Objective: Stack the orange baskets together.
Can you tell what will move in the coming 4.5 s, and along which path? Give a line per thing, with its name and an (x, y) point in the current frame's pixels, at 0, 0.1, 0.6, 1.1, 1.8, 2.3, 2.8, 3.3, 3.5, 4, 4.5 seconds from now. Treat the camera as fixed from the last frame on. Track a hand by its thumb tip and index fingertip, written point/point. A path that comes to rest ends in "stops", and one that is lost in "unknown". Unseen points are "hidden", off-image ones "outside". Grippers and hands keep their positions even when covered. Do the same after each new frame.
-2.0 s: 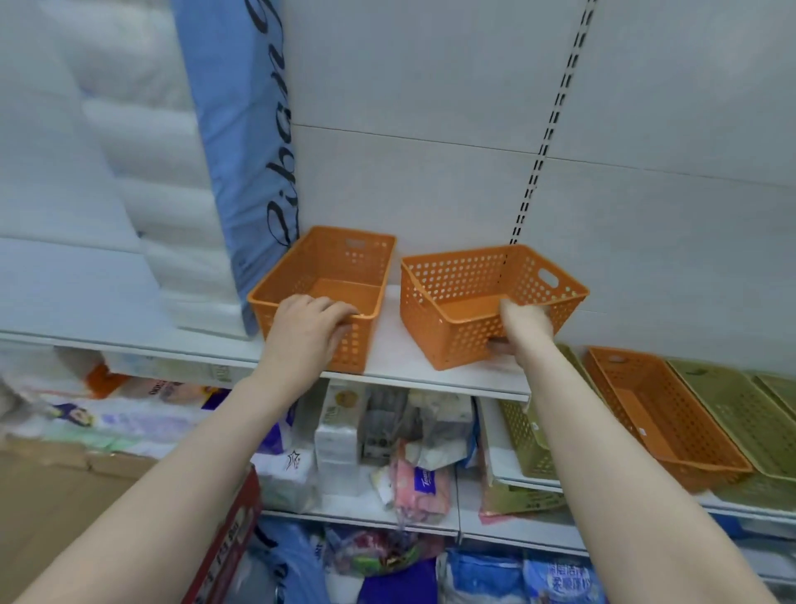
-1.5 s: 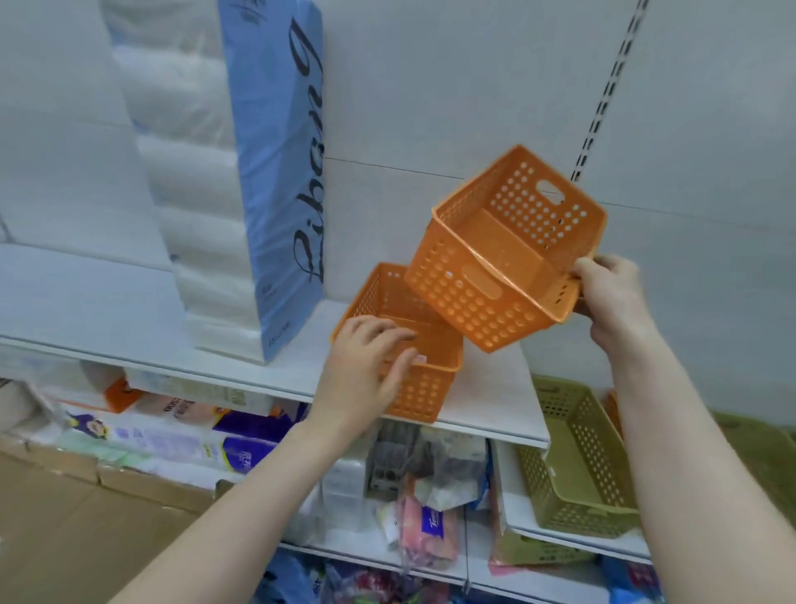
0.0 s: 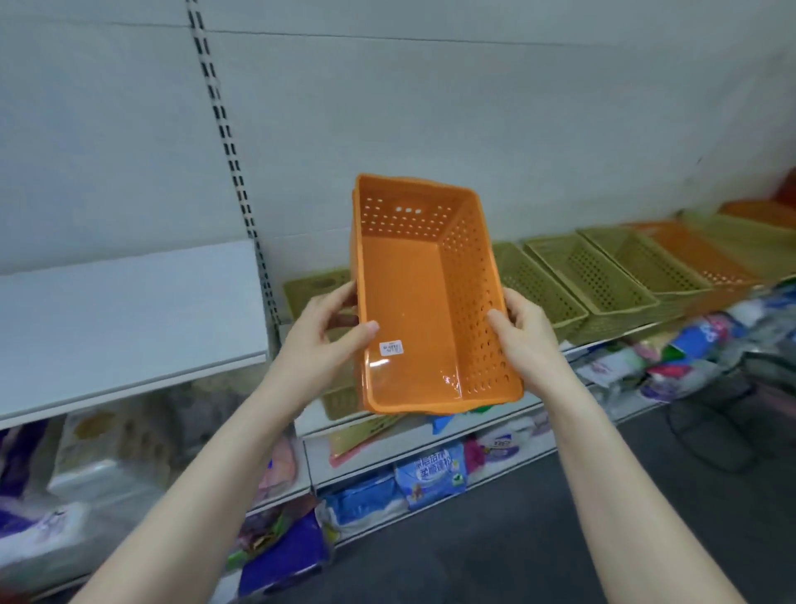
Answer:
orange perforated basket: (429, 296) (472, 295) (489, 241) (447, 280) (443, 280) (549, 206) (768, 230) outside (765, 210) (695, 250) (707, 248)
orange perforated basket: hidden hidden (495, 302) (473, 329) (524, 293) (567, 263) hidden hidden hidden (760, 282) (775, 274)
orange perforated basket: (370, 332) (370, 332) (370, 332) (370, 332) (513, 265) (615, 217) hidden hidden hidden (783, 275) (788, 274)
orange perforated basket: (696, 258) (696, 258) (696, 258) (696, 258) (696, 258) (696, 258) (696, 258) (696, 258) (696, 258) (749, 298) (760, 294)
olive-yellow perforated basket: (746, 243) (746, 243) (746, 243) (746, 243) (746, 243) (746, 243) (746, 243) (746, 243) (746, 243) (746, 243) (789, 223)
left hand: (379, 319)/(363, 275) (427, 312)/(412, 281) (426, 295)/(411, 291) (403, 268)/(419, 293) (413, 285)/(407, 264) (520, 185)/(523, 157) (763, 212)/(748, 182) (736, 241)/(721, 223) (702, 257)/(688, 235) (703, 267)/(684, 263) (734, 245)/(710, 243)
right hand: (494, 310)/(475, 304) (532, 303)/(515, 298) (546, 241)/(532, 231) (489, 260)/(481, 254) (482, 262)/(472, 247) (603, 210)/(592, 193) outside outside outside (754, 234)/(752, 228) (755, 226)/(740, 229)

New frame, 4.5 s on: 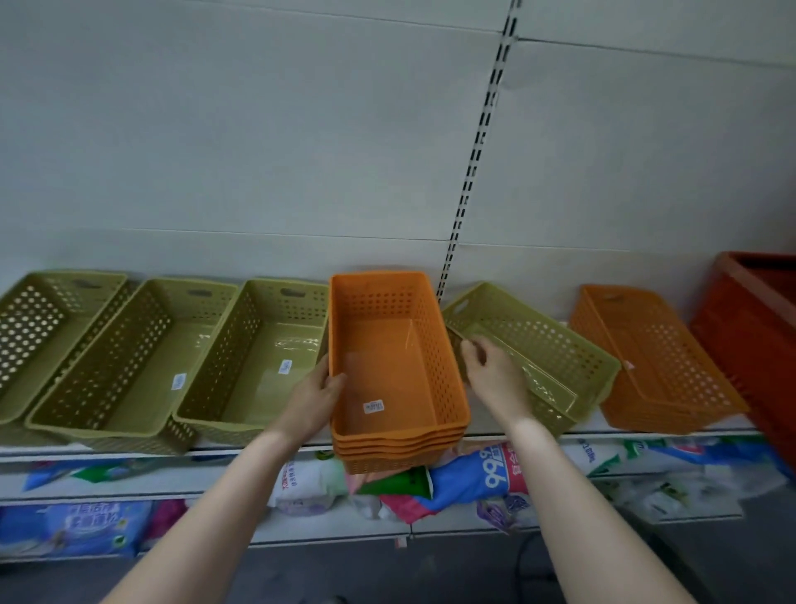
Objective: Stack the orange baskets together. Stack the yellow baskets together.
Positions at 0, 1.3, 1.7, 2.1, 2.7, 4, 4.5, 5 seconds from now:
orange perforated basket: (392, 357) (434, 341) (448, 373) (460, 329) stops
orange perforated basket: (396, 445) (445, 423) (455, 421) (430, 412) (430, 412) hidden hidden hidden
orange perforated basket: (396, 455) (442, 432) (454, 430) (430, 426) (430, 426) hidden hidden hidden
orange perforated basket: (396, 466) (434, 447) (452, 446) (432, 443) (432, 443) hidden hidden hidden
olive-yellow perforated basket: (50, 342) (50, 342) (50, 342) (50, 342) (50, 342) outside outside outside
olive-yellow perforated basket: (139, 364) (139, 364) (139, 364) (139, 364) (139, 364) (139, 364) (2, 367) outside
olive-yellow perforated basket: (532, 355) (599, 270) (477, 255) (316, 260) (297, 350) (331, 346) stops
left hand: (347, 371)/(350, 354) (393, 343)/(404, 328) (398, 351)/(400, 336) (181, 356)/(176, 335) (160, 415)/(176, 394) outside outside outside
right hand: (465, 344)/(462, 341) (707, 320)/(696, 315) (556, 277)/(549, 274) (371, 292)/(370, 291) (306, 372)/(318, 344) (143, 376)/(117, 343) (24, 340)/(67, 327) (24, 317)/(41, 282)

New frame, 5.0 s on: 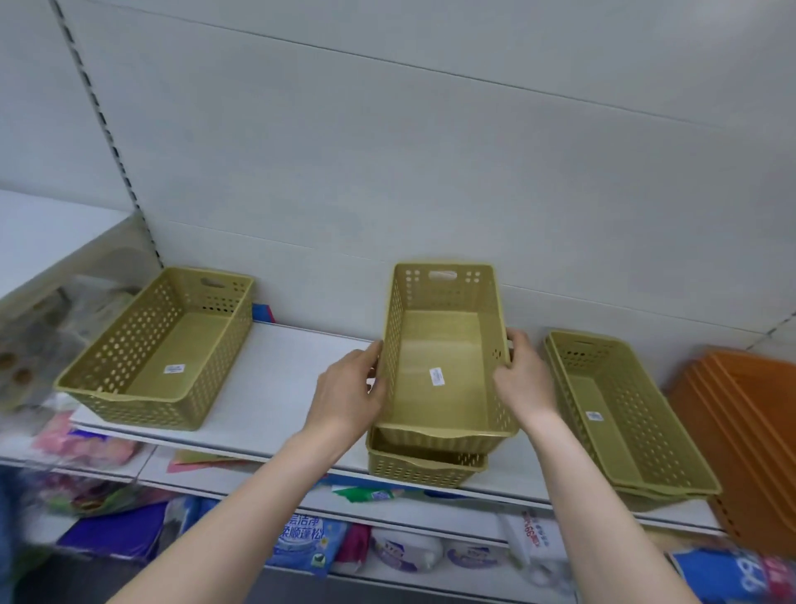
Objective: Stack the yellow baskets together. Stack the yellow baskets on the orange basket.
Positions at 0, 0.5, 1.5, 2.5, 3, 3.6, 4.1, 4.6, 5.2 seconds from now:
olive-yellow perforated basket: (165, 345) (165, 345) (240, 375) (437, 372) (433, 381) (667, 327) (624, 390) (612, 398) (597, 383)
olive-yellow perforated basket: (444, 352) (423, 376) (425, 379) (429, 455) (433, 467) (570, 478) (696, 488) (677, 488) (701, 489)
olive-yellow perforated basket: (425, 458) (425, 458) hidden (417, 467) (427, 476) (570, 487) (696, 497) (672, 496) (683, 496)
olive-yellow perforated basket: (634, 440) (634, 440) (634, 440) (634, 440) (634, 440) (634, 440) (634, 440) (639, 514) (613, 508)
olive-yellow perforated basket: (626, 415) (626, 415) (626, 415) (626, 415) (626, 415) (626, 415) (626, 415) (615, 508) (639, 505)
left hand: (385, 368)/(390, 352) (371, 384)/(370, 359) (220, 436)/(234, 412) (382, 329)/(396, 350) (388, 367)/(398, 358) (647, 332)/(638, 311) (629, 389)/(629, 379) (616, 388)/(601, 375) outside/(795, 377)
right hand: (500, 365)/(497, 333) (472, 392)/(473, 377) (279, 370)/(281, 364) (488, 372)/(484, 359) (488, 391)/(484, 361) (782, 340)/(773, 310) (715, 396)/(701, 374) (699, 407)/(688, 377) outside

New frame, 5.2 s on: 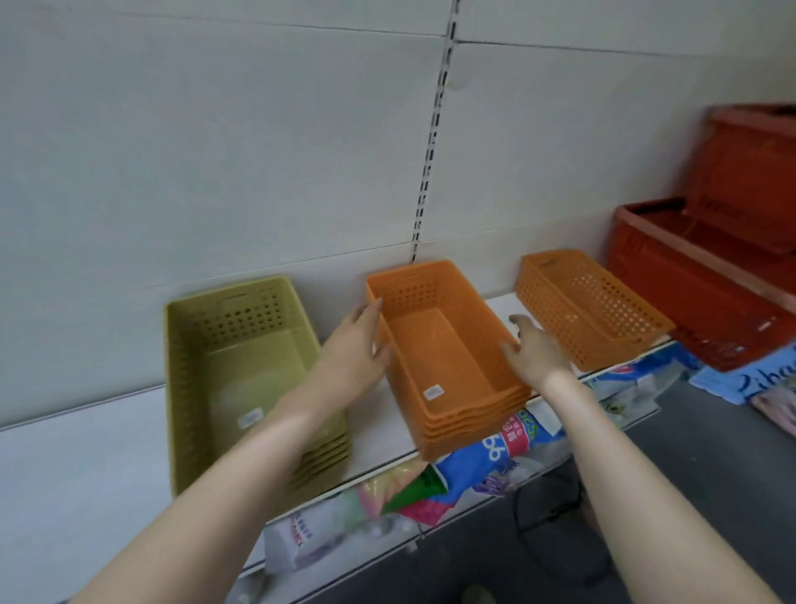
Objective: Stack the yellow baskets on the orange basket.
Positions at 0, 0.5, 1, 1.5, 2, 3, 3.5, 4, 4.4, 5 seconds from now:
orange perforated basket: (442, 342) (480, 313) (643, 219) (605, 281) (560, 294) (519, 273) stops
orange perforated basket: (466, 421) (535, 384) (701, 294) (659, 330) (598, 327) (549, 305) (534, 305) stops
orange perforated basket: (465, 431) (535, 393) (698, 301) (658, 338) (596, 335) (549, 314) (534, 316) stops
orange perforated basket: (463, 446) (536, 405) (700, 307) (661, 344) (598, 341) (552, 322) (534, 326) stops
orange perforated basket: (588, 306) (588, 306) (588, 306) (588, 306) (547, 371) (519, 344) stops
olive-yellow perforated basket: (243, 380) (243, 380) (243, 380) (243, 380) (243, 380) (243, 380) (224, 378) (237, 378) (248, 358) (448, 96)
olive-yellow perforated basket: (293, 471) (311, 461) (311, 461) (311, 461) (311, 461) (311, 461) (286, 451) (290, 433) (286, 414) (479, 155)
olive-yellow perforated basket: (290, 483) (301, 476) (301, 476) (301, 476) (301, 476) (301, 476) (287, 461) (293, 439) (292, 423) (475, 182)
olive-yellow perforated basket: (280, 508) (270, 509) (270, 509) (270, 509) (270, 509) (270, 509) (306, 469) (297, 456) (304, 449) (458, 253)
olive-yellow perforated basket: (287, 494) (294, 489) (294, 489) (294, 489) (294, 489) (294, 489) (292, 468) (294, 445) (295, 431) (470, 205)
left hand: (391, 342)/(379, 294) (465, 332)/(457, 310) (635, 233)/(620, 205) (623, 289)/(602, 280) (607, 296)/(557, 269) (513, 329)/(520, 293) (346, 429)/(333, 437) (223, 518)/(136, 507) (218, 499)/(180, 472) (425, 212)/(378, 137)
right hand: (502, 342)/(512, 323) (541, 313)/(525, 308) (720, 229)/(702, 221) (662, 282)/(645, 278) (608, 263)/(593, 247) (587, 290)/(580, 286) (426, 325)/(410, 310) (351, 343)/(346, 344) (359, 331)/(347, 331) (639, 98)/(598, 123)

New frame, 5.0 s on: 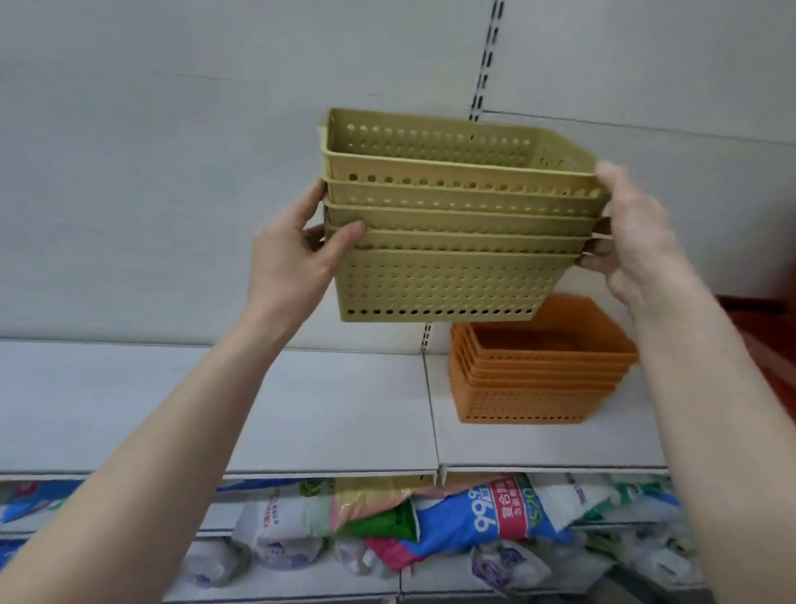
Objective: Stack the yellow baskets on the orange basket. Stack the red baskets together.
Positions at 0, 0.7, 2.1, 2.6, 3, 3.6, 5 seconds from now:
olive-yellow perforated basket: (458, 152) (566, 249) (516, 273) stops
olive-yellow perforated basket: (460, 199) (580, 285) (557, 312) stops
olive-yellow perforated basket: (458, 223) (577, 299) (547, 324) stops
olive-yellow perforated basket: (448, 286) (565, 335) (531, 344) stops
olive-yellow perforated basket: (455, 243) (571, 313) (539, 334) stops
left hand: (360, 225)/(332, 165) (515, 306)/(509, 266) outside/(795, 314) outside outside outside outside
right hand: (594, 163)/(568, 184) (677, 265)/(663, 274) outside outside outside outside outside

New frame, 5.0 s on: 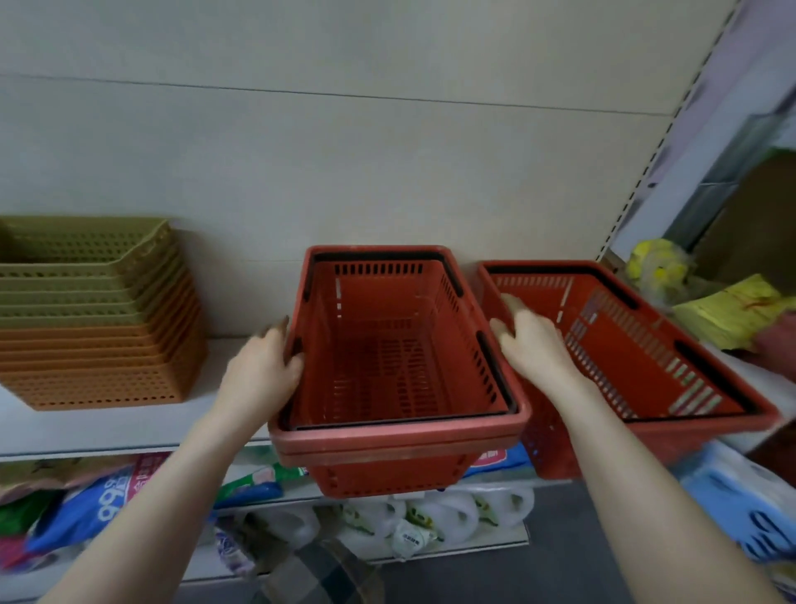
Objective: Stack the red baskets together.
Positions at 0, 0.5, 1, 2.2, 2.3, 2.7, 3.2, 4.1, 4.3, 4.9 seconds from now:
red shopping basket: (396, 349) outside outside outside outside outside hidden hidden hidden hidden
red shopping basket: (622, 361) (618, 352) (617, 349) (387, 219) (385, 251) (393, 347) (396, 385) outside outside outside
left hand: (300, 354)/(285, 322) (537, 304)/(521, 266) (533, 322)/(523, 295) (241, 147)/(253, 83) (244, 188)/(251, 138) (289, 314)/(302, 288) (290, 365)/(281, 323) outside outside unknown
right hand: (496, 322)/(503, 295) (650, 307)/(660, 279) (651, 307)/(649, 294) (573, 169)/(560, 95) (539, 203)/(531, 138) (479, 295)/(479, 275) (471, 334)/(475, 312) outside outside outside

